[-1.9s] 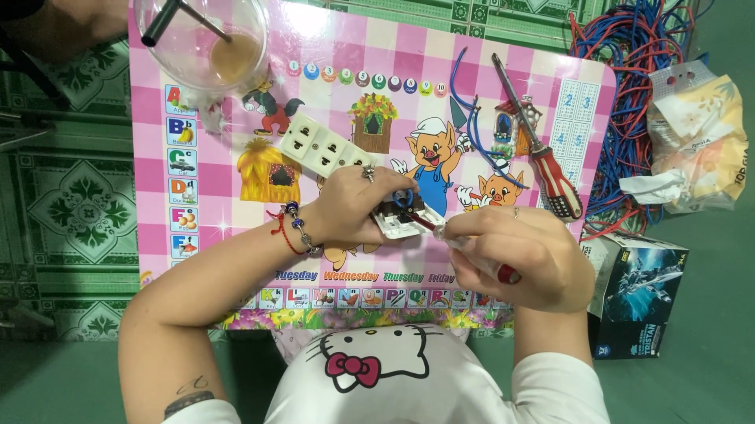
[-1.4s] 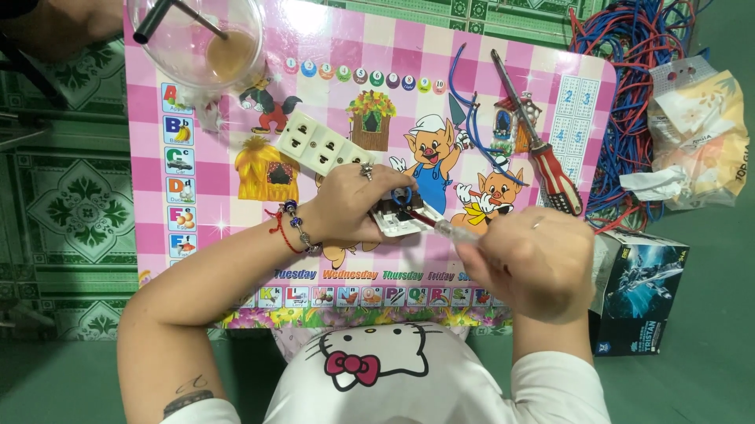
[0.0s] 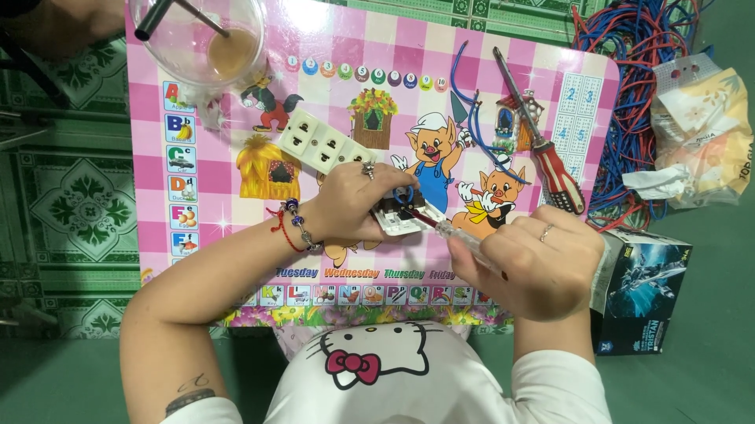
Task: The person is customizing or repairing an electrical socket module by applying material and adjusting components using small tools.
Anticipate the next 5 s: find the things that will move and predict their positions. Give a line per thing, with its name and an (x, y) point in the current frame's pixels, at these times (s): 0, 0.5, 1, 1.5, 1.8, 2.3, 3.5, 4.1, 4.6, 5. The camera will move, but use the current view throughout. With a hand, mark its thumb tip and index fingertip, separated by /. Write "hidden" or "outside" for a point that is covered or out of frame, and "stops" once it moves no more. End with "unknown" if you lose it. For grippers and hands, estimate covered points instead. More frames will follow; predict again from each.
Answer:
white socket module with blue wire: (406, 212) (409, 223) (411, 227) (409, 216) (409, 217) (408, 217) (410, 219) (409, 218) stops
clear-handled tester screwdriver: (462, 241) (457, 252) (454, 251) (455, 246) (459, 246) (455, 249) (451, 255) (450, 255) (456, 243) (453, 244)
left hand: (419, 236)/(418, 184) (416, 237)/(419, 196) (412, 241)/(415, 195) (418, 229)/(414, 185) (420, 233)/(415, 186) (419, 230)/(414, 184) (398, 240)/(401, 200) (393, 244)/(402, 199) (417, 225)/(414, 183) (419, 235)/(414, 184)
right hand: (460, 230)/(489, 257) (449, 250)/(490, 286) (442, 256)/(492, 282) (440, 257)/(492, 282) (450, 248)/(497, 280) (451, 257)/(498, 287) (440, 265)/(491, 289) (441, 268)/(481, 286) (448, 259)/(500, 274) (451, 254)/(494, 276)

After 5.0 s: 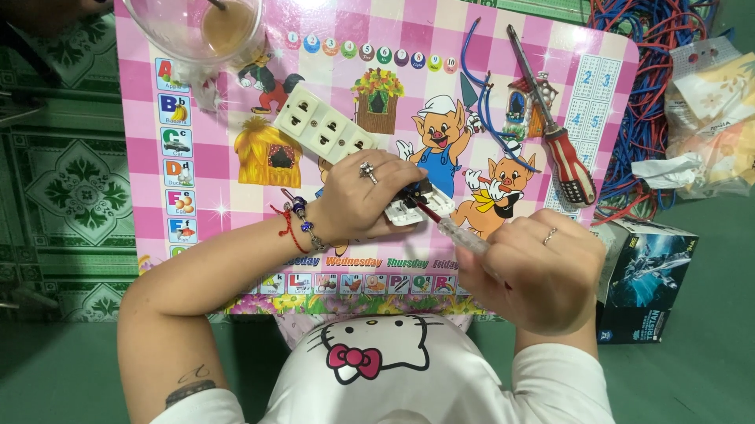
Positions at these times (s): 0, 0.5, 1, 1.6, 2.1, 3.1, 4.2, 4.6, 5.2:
left hand: (427, 226)/(422, 173) (421, 227)/(428, 188) (414, 218)/(429, 179) (396, 181)/(417, 171) (393, 179)/(412, 174) (389, 178)/(411, 171) (390, 176)/(410, 171) (394, 175)/(411, 171) (418, 184)/(413, 174)
right hand: (461, 247)/(505, 271) (466, 249)/(511, 275) (455, 245)/(485, 262) (457, 239)/(496, 256) (459, 241)/(478, 239) (465, 249)/(492, 259) (482, 242)/(493, 256) (476, 237)/(497, 254) (475, 239)/(482, 245)

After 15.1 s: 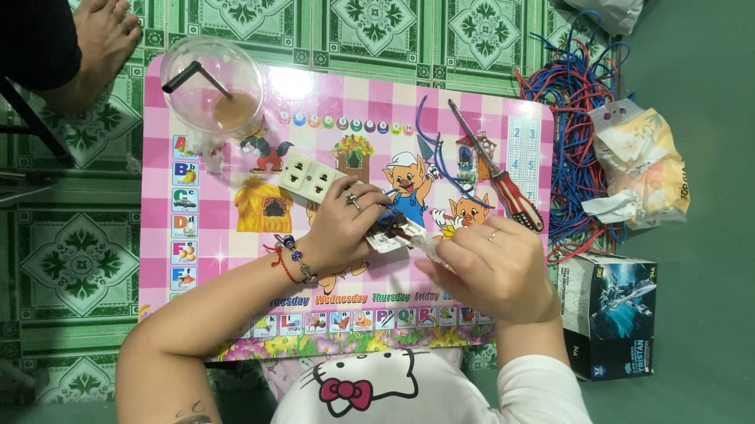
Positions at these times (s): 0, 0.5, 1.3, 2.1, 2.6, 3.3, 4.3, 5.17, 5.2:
right hand: (428, 256)/(430, 252) (424, 254)/(436, 251) (435, 243)/(450, 259) (419, 240)/(440, 238) (410, 250)/(428, 238) (430, 264)/(431, 253) (419, 255)/(421, 251) (431, 247)/(431, 239) (430, 246)/(431, 238)

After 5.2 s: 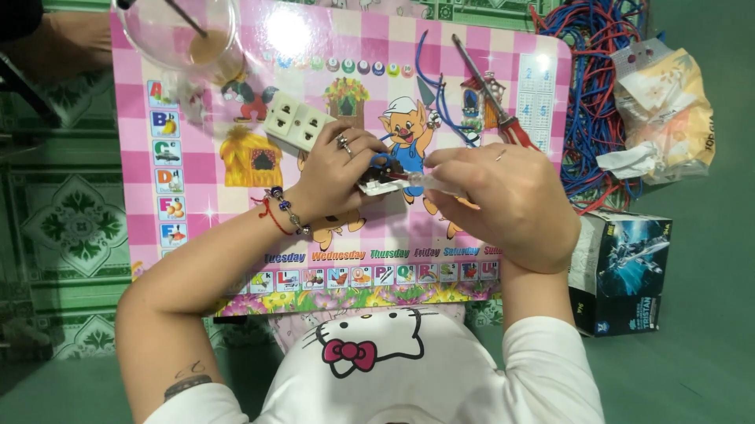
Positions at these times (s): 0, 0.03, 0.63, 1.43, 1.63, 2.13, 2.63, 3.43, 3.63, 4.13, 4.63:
white socket module with blue wire: (385, 174) (384, 175) (384, 177) (389, 177) (386, 178) (386, 175) (382, 175) (380, 167) (399, 164) (396, 171) (387, 172)
clear-handled tester screwdriver: (432, 183) (432, 183) (418, 175) (419, 187) (426, 186) (420, 176) (419, 182) hidden hidden hidden hidden
left hand: (397, 182)/(379, 161) (397, 182)/(380, 161) (399, 182)/(379, 162) (396, 199)/(383, 154) (386, 204)/(378, 158) (382, 193)/(379, 169) (385, 194)/(379, 169) (389, 188)/(389, 167) (391, 182)/(385, 166) (395, 188)/(388, 172) (362, 192)/(370, 163)
right hand: (429, 187)/(428, 177) (428, 186)/(428, 175) (420, 182)/(420, 177) (427, 199)/(423, 192) (423, 202)/(439, 190) (431, 185)/(435, 179) (436, 181)/(441, 193) (410, 206)/(412, 196) (406, 180)/(419, 153) (401, 179)/(406, 173) (399, 178)/(404, 170)

